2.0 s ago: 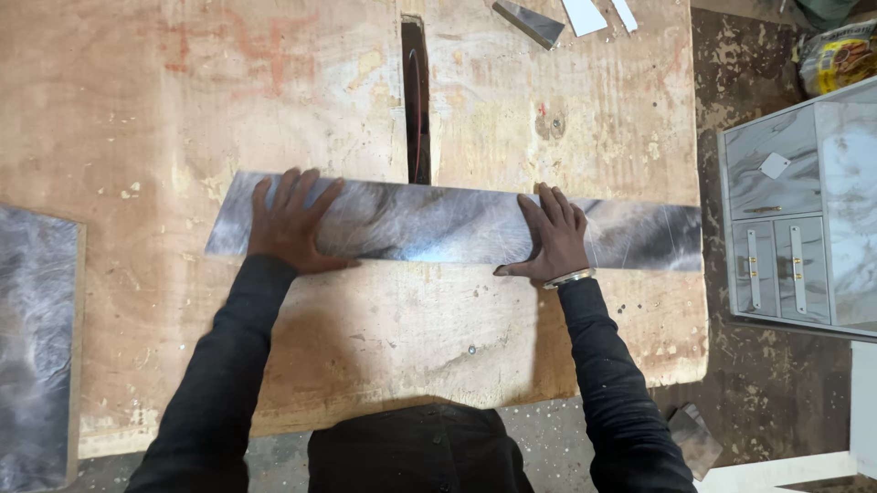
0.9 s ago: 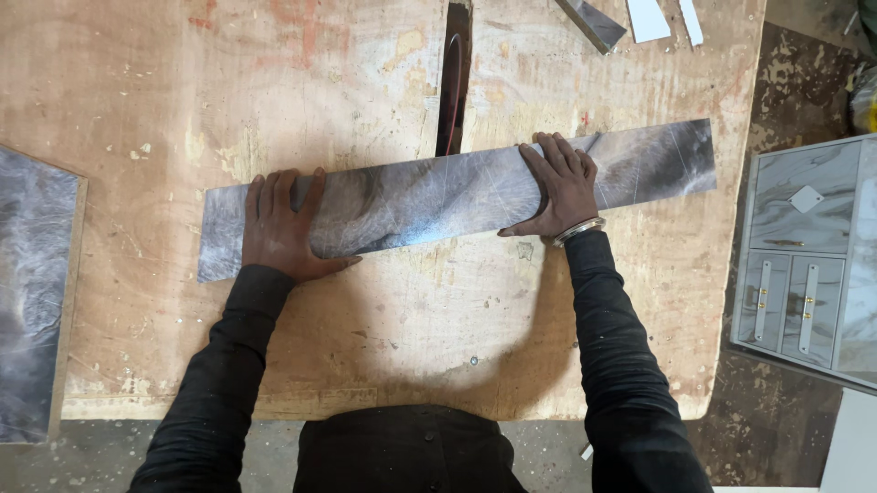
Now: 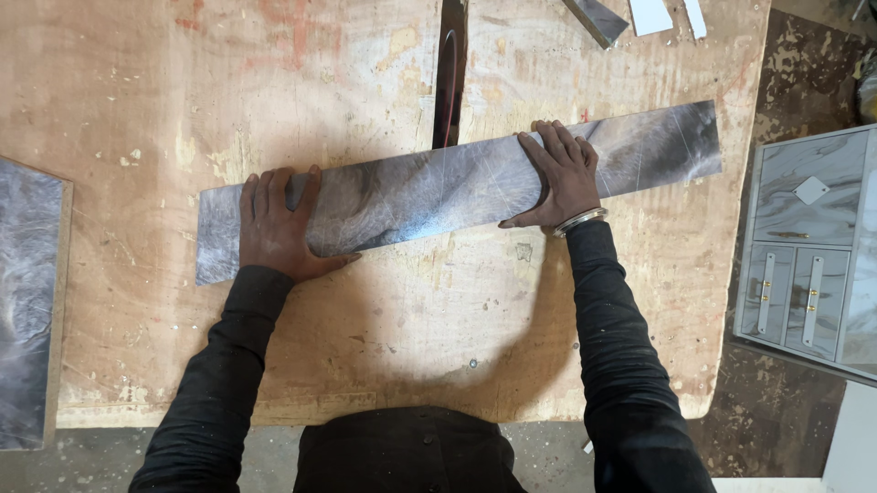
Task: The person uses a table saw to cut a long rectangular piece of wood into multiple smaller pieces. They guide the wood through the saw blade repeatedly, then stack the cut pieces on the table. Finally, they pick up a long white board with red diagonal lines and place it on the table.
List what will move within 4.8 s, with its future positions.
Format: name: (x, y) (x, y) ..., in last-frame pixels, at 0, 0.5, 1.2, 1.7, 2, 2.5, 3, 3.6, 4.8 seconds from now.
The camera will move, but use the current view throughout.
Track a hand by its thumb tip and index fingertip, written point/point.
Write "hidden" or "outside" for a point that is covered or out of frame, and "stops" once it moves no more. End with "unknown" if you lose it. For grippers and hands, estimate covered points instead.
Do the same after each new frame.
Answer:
grey marbled plank: (459, 188) (460, 178) (463, 163) (464, 150) (465, 144) (465, 134) (466, 122) (610, 106) (455, 288)
grey marbled half plank: hidden hidden hidden hidden hidden hidden hidden (297, 130) outside
left hand: (352, 261)/(314, 169) (353, 251)/(314, 157) (357, 235)/(317, 140) (356, 222)/(315, 126) (356, 216)/(316, 119) (357, 203)/(317, 105) (358, 193)/(318, 94) (330, 177)/(285, 77) (400, 328)/(377, 247)
right hand: (505, 237)/(523, 136) (505, 225)/(524, 126) (506, 212)/(525, 109) (507, 200)/(527, 98) (507, 195)/(529, 91) (508, 185)/(529, 82) (511, 175)/(532, 69) (530, 168)/(558, 74) (469, 319)/(514, 253)

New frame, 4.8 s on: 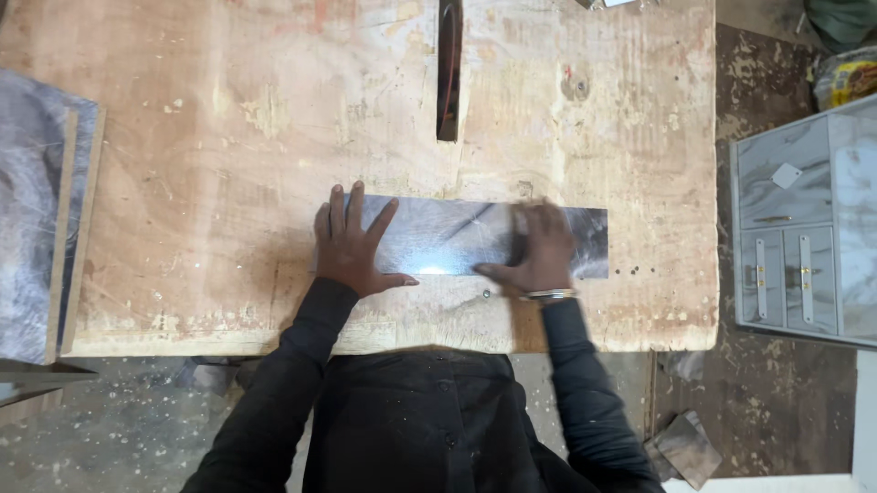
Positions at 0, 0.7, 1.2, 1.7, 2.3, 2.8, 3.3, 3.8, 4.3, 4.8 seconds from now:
grey marbled plank: (463, 238) (515, 221) (524, 185) (524, 177) (524, 177) (523, 176) (523, 173) (524, 160) (523, 145) (524, 126)
left hand: (413, 279)/(390, 197) (409, 237)/(383, 168) (422, 187)/(424, 129) (422, 182)/(423, 126) (420, 178)/(424, 124) (416, 179)/(422, 125) (418, 176)/(422, 123) (416, 164)/(422, 110) (414, 148)/(422, 96) (415, 129)/(423, 74)
right hand: (478, 272)/(516, 206) (474, 267)/(508, 185) (479, 232)/(515, 151) (482, 226)/(515, 147) (486, 225)/(515, 150) (487, 224)/(514, 153) (487, 221)/(513, 149) (487, 207)/(514, 136) (488, 193)/(514, 122) (489, 174)/(515, 103)

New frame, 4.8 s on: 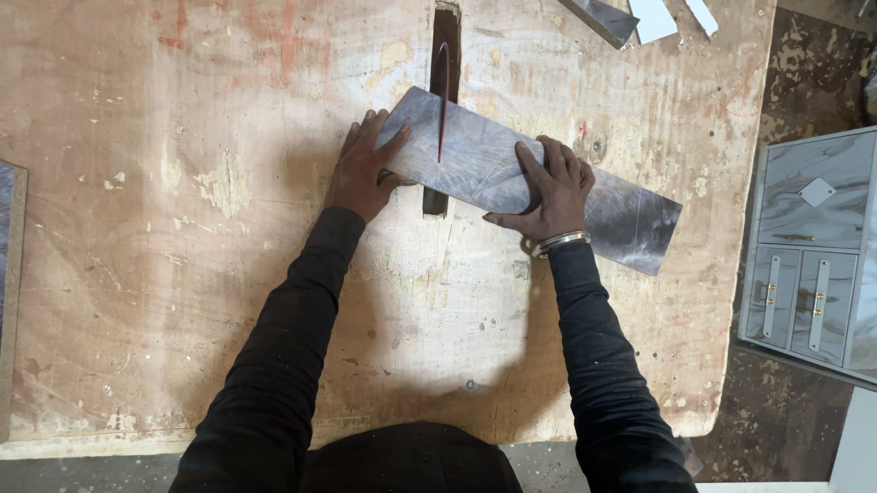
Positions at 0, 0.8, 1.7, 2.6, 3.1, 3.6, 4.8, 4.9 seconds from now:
grey marbled plank: (528, 181) (578, 249) (503, 218) (503, 194) (502, 193) (500, 191) (507, 152) (507, 148)
grey marbled trapezoid piece: hidden (251, 146) (163, 179) stops
left hand: (403, 177)/(413, 121) (287, 184)/(231, 139) (408, 279)/(401, 192) (408, 270)/(400, 180) (407, 264)/(398, 177) (406, 262)/(399, 175) (410, 224)/(401, 137) (410, 220)/(402, 132)
right hand: (485, 227)/(519, 150) (508, 279)/(544, 210) (479, 271)/(509, 176) (483, 255)/(506, 157) (482, 252)/(506, 154) (482, 252)/(507, 153) (487, 215)/(514, 112) (488, 212)/(515, 108)

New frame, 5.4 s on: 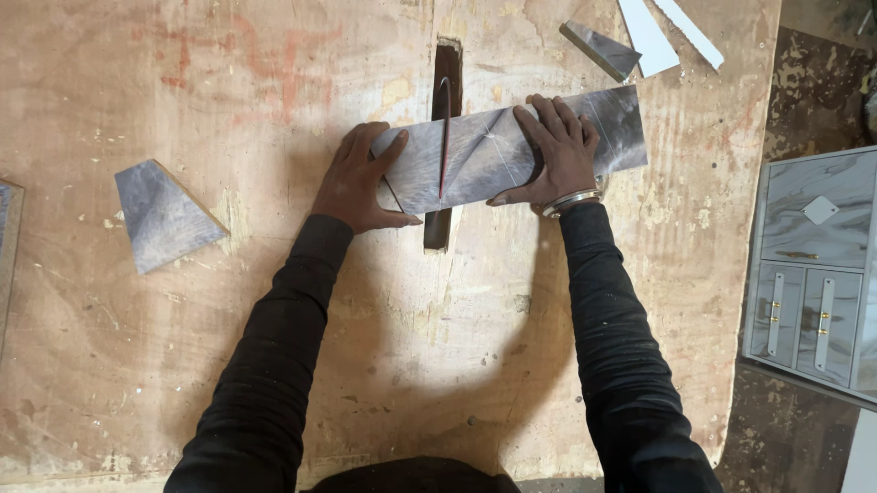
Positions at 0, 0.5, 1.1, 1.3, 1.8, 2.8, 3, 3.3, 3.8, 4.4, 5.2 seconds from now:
grey marbled plank: (511, 151) (576, 194) (483, 279) (484, 268) (480, 249) (480, 248) (481, 246) (480, 245) (479, 238) (481, 217) (483, 182)
grey marbled trapezoid piece: hidden (317, 180) (51, 246) stops
left hand: (416, 222)/(406, 133) (336, 225)/(294, 149) (408, 303)/(398, 248) (403, 287)/(401, 235) (406, 269)/(399, 213) (405, 268)/(401, 212) (402, 265)/(402, 210) (404, 264)/(402, 208) (400, 257)/(402, 202) (405, 238)/(404, 183) (412, 203)/(409, 142)
right hand: (491, 214)/(517, 110) (521, 245)/(559, 157) (454, 336)/(496, 259) (478, 327)/(520, 250) (478, 311)/(518, 230) (477, 312)/(519, 235) (477, 313)/(520, 234) (478, 307)/(520, 232) (478, 302)/(519, 228) (480, 284)/(521, 208) (483, 251)/(525, 173)

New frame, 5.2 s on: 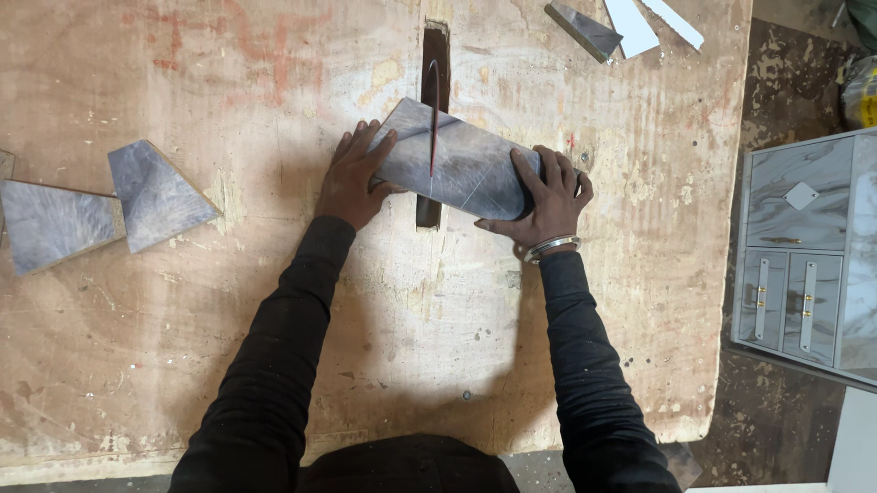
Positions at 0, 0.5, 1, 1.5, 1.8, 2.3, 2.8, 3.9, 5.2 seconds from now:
grey marbled plank: (473, 164) (510, 142) (458, 293) (444, 220) (444, 215) (446, 212) (444, 209) (443, 176) (503, 214)
grey marbled trapezoid piece: hidden (384, 107) (84, 248) stops
left hand: (404, 186)/(400, 125) (385, 146)/(380, 79) (374, 303)/(328, 231) (404, 282)/(383, 191) (404, 276)/(383, 185) (403, 270)/(382, 181) (402, 265)/(383, 177) (404, 234)/(384, 144) (256, 204)/(146, 152)
right hand: (475, 233)/(514, 156) (488, 206)/(532, 133) (461, 353)/(458, 278) (450, 272)/(470, 194) (450, 267)/(471, 189) (462, 261)/(479, 189) (462, 260)/(480, 187) (464, 228)/(483, 155) (497, 258)/(523, 213)

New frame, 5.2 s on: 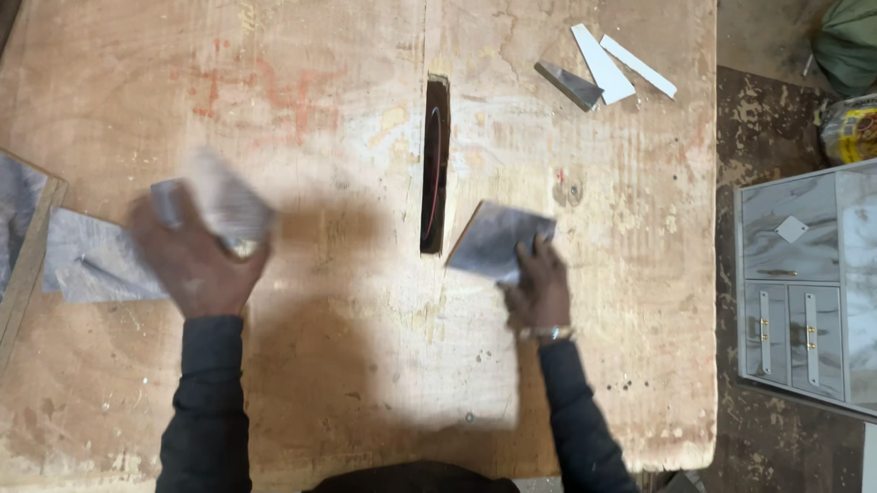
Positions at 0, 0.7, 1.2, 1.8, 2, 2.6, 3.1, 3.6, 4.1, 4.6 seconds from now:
grey marbled plank: (502, 244) (427, 266) (425, 248) (428, 244) (428, 239) (428, 225) (429, 211) (431, 190) (464, 165) (507, 154)
grey marbled trapezoid piece: (229, 201) (90, 191) stops
grey marbled trapezoid piece: hidden hidden hidden hidden hidden hidden hidden hidden (407, 159) (292, 220)
left hand: (273, 233)/(182, 185) (409, 303)/(408, 249) (414, 287)/(412, 227) (414, 283)/(414, 225) (414, 279)/(414, 221) (416, 263)/(415, 207) (415, 249)/(415, 192) (417, 227)/(418, 170) (423, 200)/(419, 135) (324, 260)/(283, 209)
right hand: (497, 285)/(520, 242) (446, 321)/(464, 261) (445, 305)/(463, 243) (447, 302)/(464, 239) (447, 299)/(463, 235) (447, 284)/(463, 224) (447, 269)/(466, 211) (447, 248)/(467, 190) (446, 216)/(472, 158) (528, 253)/(548, 226)

